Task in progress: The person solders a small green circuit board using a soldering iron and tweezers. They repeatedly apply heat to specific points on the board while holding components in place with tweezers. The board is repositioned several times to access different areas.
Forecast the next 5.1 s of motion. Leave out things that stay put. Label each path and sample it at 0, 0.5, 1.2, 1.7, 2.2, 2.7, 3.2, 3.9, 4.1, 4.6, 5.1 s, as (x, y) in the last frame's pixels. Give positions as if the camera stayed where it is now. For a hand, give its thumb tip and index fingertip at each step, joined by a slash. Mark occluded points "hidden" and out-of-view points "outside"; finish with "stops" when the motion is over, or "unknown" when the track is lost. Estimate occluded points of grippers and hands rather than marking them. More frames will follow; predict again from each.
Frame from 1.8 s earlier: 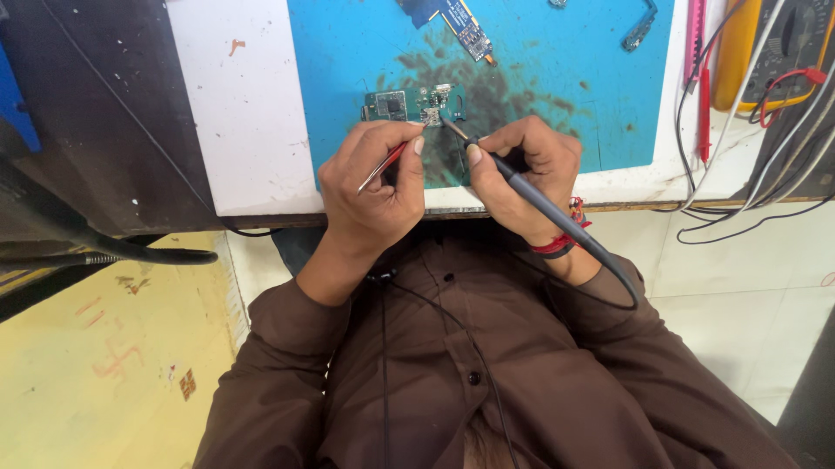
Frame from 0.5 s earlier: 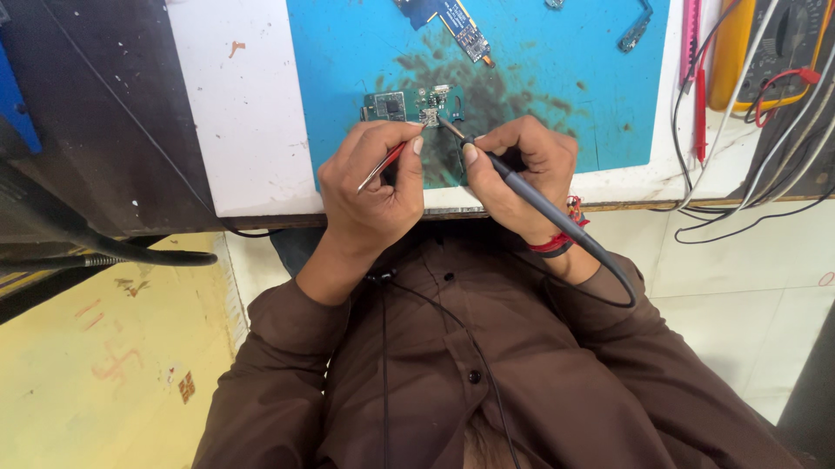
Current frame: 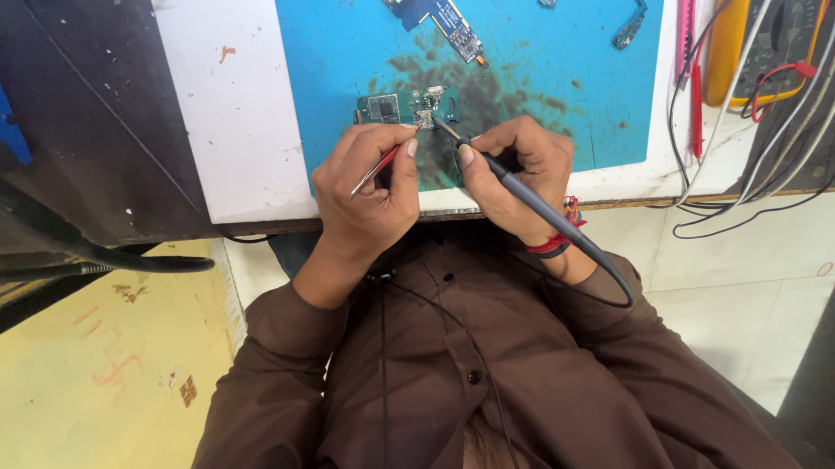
grey soldering iron: (517, 188) (517, 188) (597, 58) (595, 88) (559, 139) (537, 136) (493, 153) (491, 146) (488, 148) (479, 151) (485, 155)
red-handled tweezers: (380, 165) (380, 166) (384, 162) (388, 159) (390, 165) (388, 166) (387, 152) (379, 155) (378, 155) (364, 151) (378, 155)
green rectangular circuit board: (406, 108) (406, 108) (406, 108) (406, 108) (406, 108) (392, 97) (386, 97) (395, 97) stops
dark notched circuit board with metal shield frames: (630, 26) (630, 26) (541, 2) (559, 18) (504, 89) (503, 93) (455, 129) (453, 123) (454, 128) (439, 130) (449, 133)
blue circuit board with orange tip: (449, 20) (449, 20) (449, 20) (449, 20) (449, 20) (449, 20) (424, 42) (421, 36) (421, 36) (430, 25) (442, 18)
left hand: (409, 140)/(406, 132) (410, 141)/(407, 131) (410, 141)/(407, 132) (413, 140)/(411, 132) (419, 145)/(414, 138) (411, 138)/(410, 129) (413, 133)/(402, 123) (406, 136)/(396, 124) (406, 135)/(396, 122) (389, 133)/(381, 123) (405, 136)/(397, 126)
right hand: (468, 147)/(482, 147) (467, 147)/(482, 147) (560, 19)/outside (567, 46)/(597, 24) (499, 128)/(553, 80) (485, 126)/(533, 72) (450, 164)/(470, 103) (444, 160)/(471, 89) (449, 164)/(467, 101) (437, 140)/(450, 83) (453, 155)/(459, 95)

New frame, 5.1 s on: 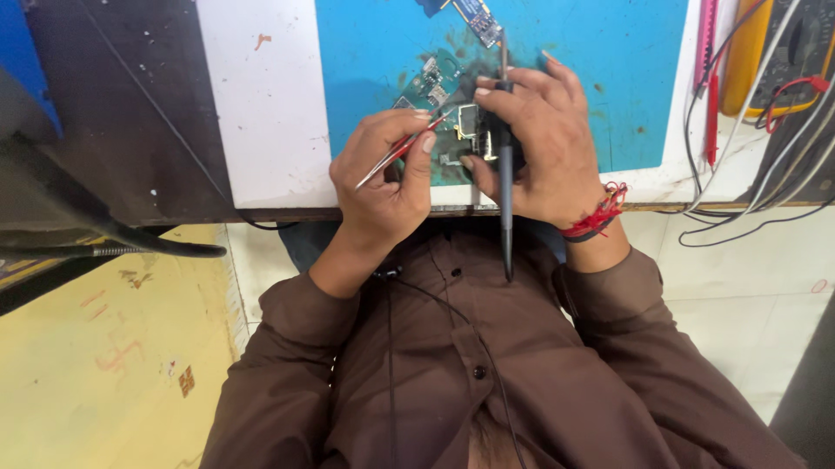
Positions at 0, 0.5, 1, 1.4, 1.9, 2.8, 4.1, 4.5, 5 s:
grey soldering iron: (505, 154) (472, 141) (568, 167) (557, 188) (550, 182) (555, 182) (551, 181) (551, 181) (547, 171)
red-handled tweezers: (399, 150) (371, 141) (417, 156) stops
green rectangular circuit board: (421, 91) (406, 77) (401, 88) stops
dark notched circuit board with metal shield frames: (472, 130) (445, 111) (462, 113) stops
left hand: (427, 132)/(420, 121) (392, 128)/(385, 117) (448, 139)/(442, 121) (443, 139)/(440, 128) stops
right hand: (472, 153)/(483, 93) (439, 131)/(448, 76) (533, 131)/(534, 104) (511, 143)/(528, 144) (505, 142)/(519, 142) (507, 140)/(520, 140) (508, 141)/(518, 141) (505, 140)/(518, 140) (503, 132)/(517, 128)

